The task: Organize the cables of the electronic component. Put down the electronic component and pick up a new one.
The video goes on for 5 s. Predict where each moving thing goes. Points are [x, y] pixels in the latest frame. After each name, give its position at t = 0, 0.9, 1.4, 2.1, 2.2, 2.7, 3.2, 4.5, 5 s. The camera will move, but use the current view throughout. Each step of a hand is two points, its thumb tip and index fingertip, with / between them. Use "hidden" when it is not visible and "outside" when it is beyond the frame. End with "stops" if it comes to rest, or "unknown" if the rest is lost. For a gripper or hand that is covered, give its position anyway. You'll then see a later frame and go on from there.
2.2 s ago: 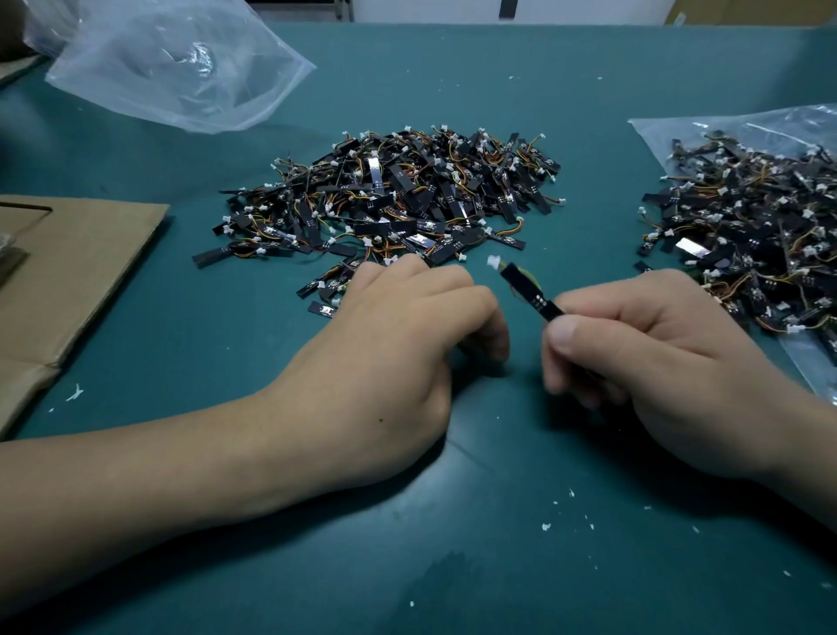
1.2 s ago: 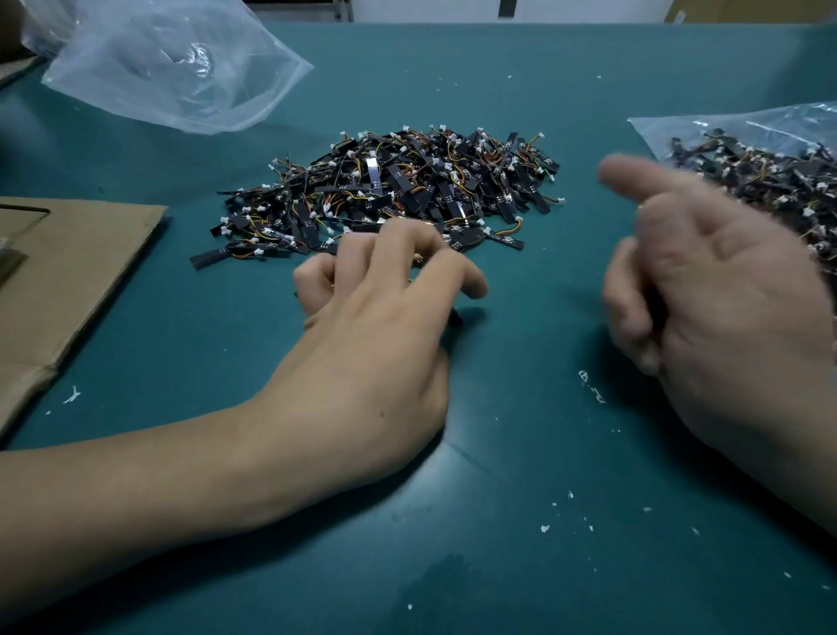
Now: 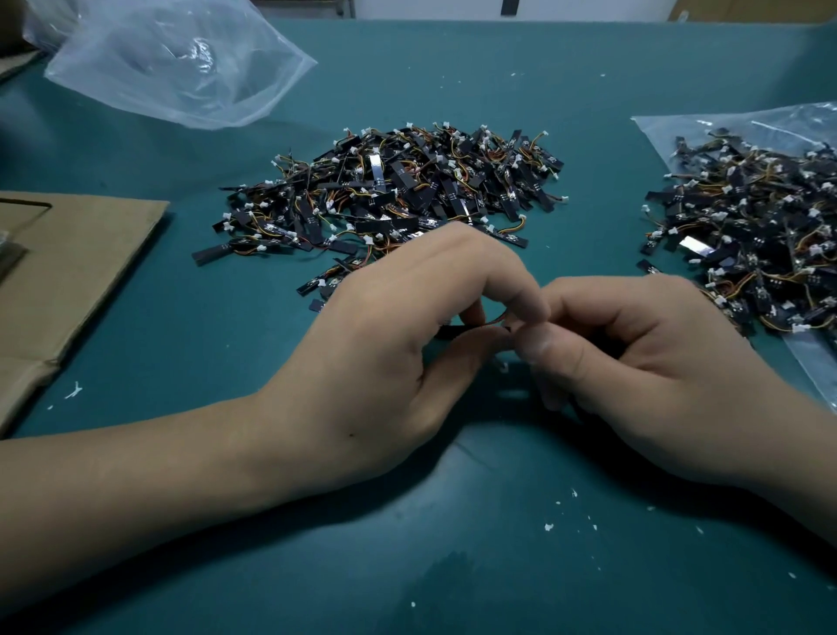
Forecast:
black circuit strip with wires and white plug: [505, 326] [534, 313] [534, 319] [531, 330] [532, 336] [533, 328] [546, 311] [531, 339] [532, 345]
left hand: [497, 316]/[518, 306] [534, 332]/[528, 292] [532, 339]/[529, 303] [529, 339]/[515, 309] [528, 346]/[516, 318] [532, 337]/[514, 302] [518, 330]/[493, 347] [502, 363]/[497, 364] [498, 370]/[493, 371]
right hand: [509, 333]/[525, 373] [546, 318]/[543, 331] [542, 323]/[543, 337] [525, 336]/[535, 351] [530, 344]/[539, 355] [542, 331]/[533, 341] [564, 299]/[557, 306] [549, 314]/[539, 331] [547, 309]/[549, 337]

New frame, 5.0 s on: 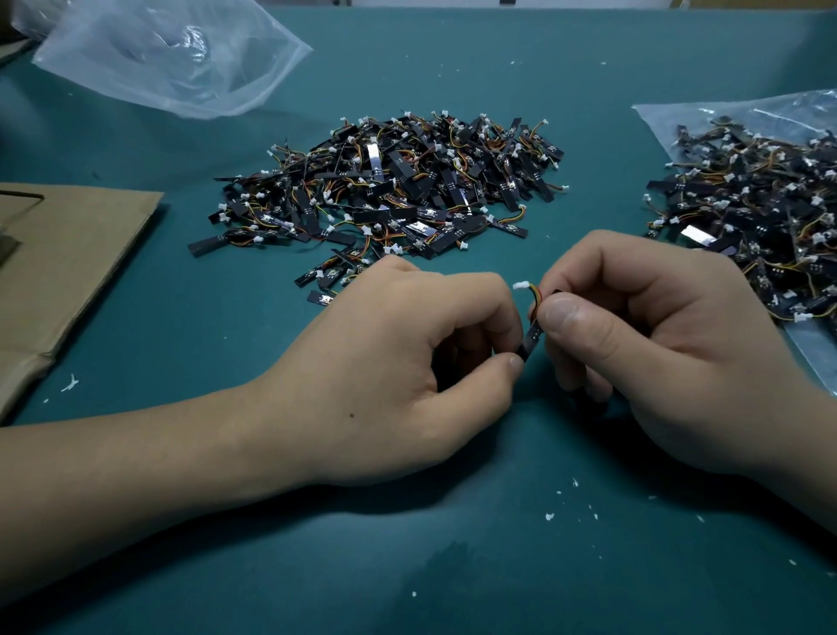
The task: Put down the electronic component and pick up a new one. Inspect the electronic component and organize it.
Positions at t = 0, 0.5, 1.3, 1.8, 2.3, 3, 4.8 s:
black circuit strip with wires and white plug: [534, 335] [533, 334] [620, 226] [762, 70] hidden hidden hidden
black circuit strip with wires and white plug: hidden hidden hidden [474, 318] [482, 344] [500, 347] [543, 361]
left hand: [499, 361]/[493, 362] [494, 363]/[481, 359] [467, 308]/[502, 310] [495, 330]/[494, 314] [487, 289]/[497, 288] [516, 266]/[524, 287] unknown
right hand: [549, 298]/[550, 326] [545, 294]/[547, 329] [649, 185]/[626, 246] [699, 173]/[675, 165] [514, 325]/[511, 316] [491, 355]/[503, 348] [545, 336]/[579, 388]

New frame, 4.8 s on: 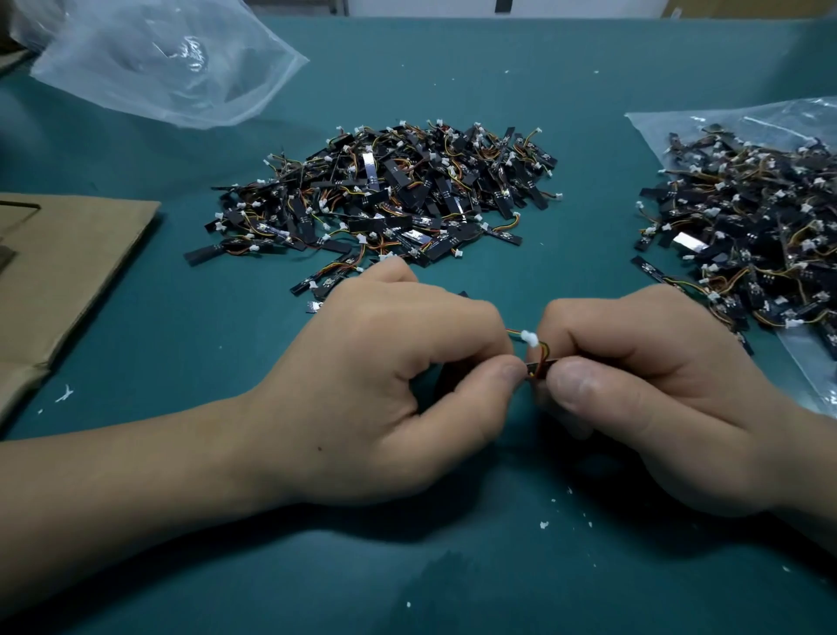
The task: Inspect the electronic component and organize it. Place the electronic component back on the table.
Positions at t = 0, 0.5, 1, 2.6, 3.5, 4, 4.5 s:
black circuit strip with wires and white plug: [536, 371] [526, 359] [523, 361] [527, 362] [546, 268] [744, 180] hidden
black circuit strip with wires and white plug: hidden hidden hidden hidden [488, 357] [504, 328] [510, 314]
right hand: [538, 345]/[572, 397] [537, 337]/[560, 396] [535, 343]/[556, 398] [526, 356]/[612, 401] [572, 269]/[620, 366] [658, 191]/[611, 225] [596, 237]/[548, 280]

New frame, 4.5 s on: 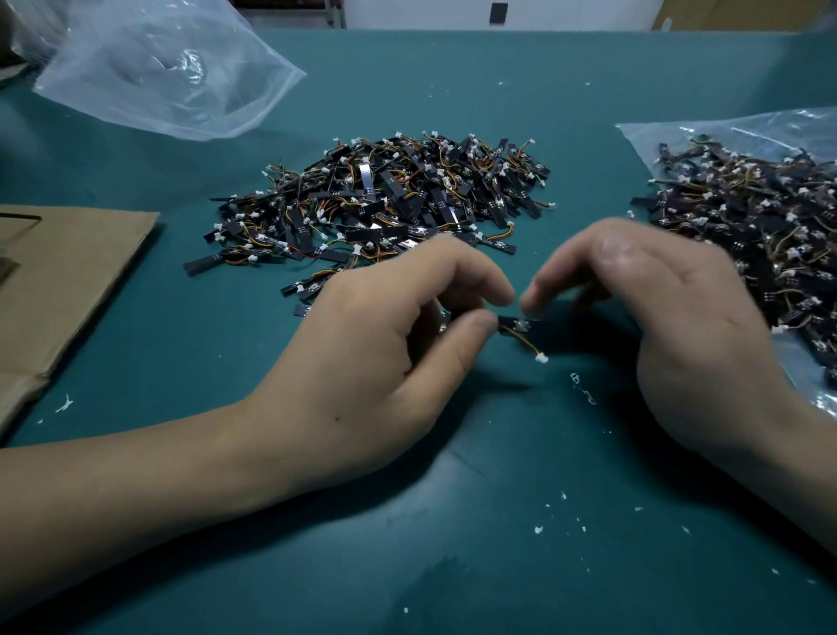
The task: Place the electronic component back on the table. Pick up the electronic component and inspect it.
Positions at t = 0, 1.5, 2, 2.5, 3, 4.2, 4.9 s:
black circuit strip with wires and white plug: [504, 323] [511, 337] [512, 353] [503, 351] [504, 343] [509, 375] [501, 363]
left hand: [489, 312]/[509, 296] [487, 344]/[484, 383] [491, 353]/[441, 405] [482, 349]/[427, 390] [479, 339]/[421, 379] [490, 381]/[451, 424] [477, 371]/[444, 413]
right hand: [586, 248]/[541, 289] [532, 320]/[547, 383] [517, 340]/[537, 383] [515, 341]/[527, 381] [524, 342]/[516, 368] [530, 382]/[551, 405] [520, 378]/[517, 399]

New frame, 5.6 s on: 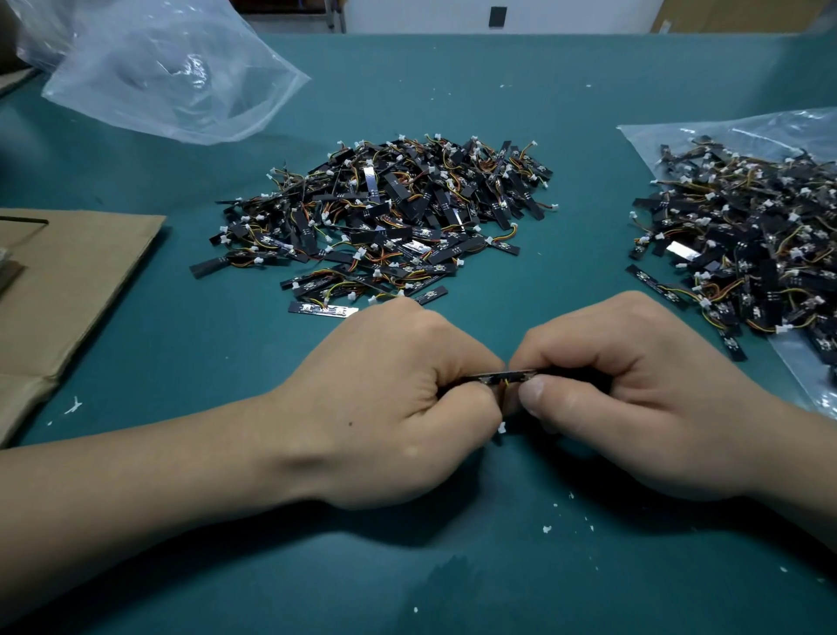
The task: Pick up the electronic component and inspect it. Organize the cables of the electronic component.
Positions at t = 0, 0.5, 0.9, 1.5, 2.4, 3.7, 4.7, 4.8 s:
black circuit strip with wires and white plug: [504, 377] [511, 376] [512, 379] [508, 372] [513, 312] hidden hidden hidden
black circuit strip with wires and white plug: hidden hidden hidden hidden hidden [421, 307] [500, 292] [499, 296]
left hand: [490, 382]/[459, 421] [511, 366]/[465, 421] [492, 370]/[442, 404] [492, 367]/[442, 411] [491, 311]/[454, 360] [427, 299]/[431, 303] [483, 299]/[481, 308] [483, 299]/[478, 304]
right hand: [523, 375]/[526, 413] [531, 377]/[552, 420] [529, 376]/[541, 416] [526, 368]/[540, 411] [523, 320]/[612, 357] [516, 325]/[498, 333] [537, 291]/[527, 333] [547, 284]/[521, 338]

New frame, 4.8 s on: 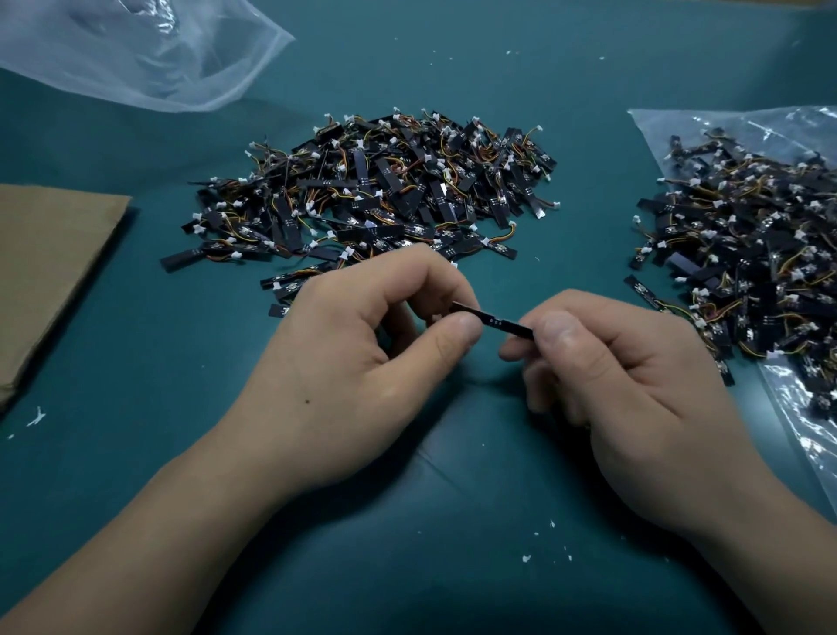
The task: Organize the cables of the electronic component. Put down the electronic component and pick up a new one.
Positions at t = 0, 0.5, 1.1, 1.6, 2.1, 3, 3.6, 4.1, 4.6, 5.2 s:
black circuit strip with wires and white plug: [496, 322] [501, 335] [490, 350] [489, 347] [492, 346] [493, 354] hidden hidden hidden hidden
black circuit strip with wires and white plug: hidden hidden hidden hidden hidden hidden hidden hidden [469, 336] [503, 320]
black circuit strip with wires and white plug: hidden hidden hidden hidden hidden hidden hidden hidden [455, 323] [471, 355]
left hand: [478, 324]/[473, 330] [490, 327]/[478, 367] [470, 337]/[478, 373] [470, 334]/[473, 373] [472, 333]/[476, 370] [471, 339]/[472, 383] [383, 274]/[400, 254] [391, 289]/[406, 287] [434, 291]/[452, 279] [472, 311]/[473, 254]
right hand: [547, 316]/[515, 365] [530, 334]/[528, 372] [510, 352]/[517, 384] [512, 349]/[521, 384] [516, 347]/[523, 384] [532, 343]/[526, 394] [611, 273]/[584, 263] [522, 340]/[508, 350] [507, 347]/[504, 320] [502, 350]/[514, 369]

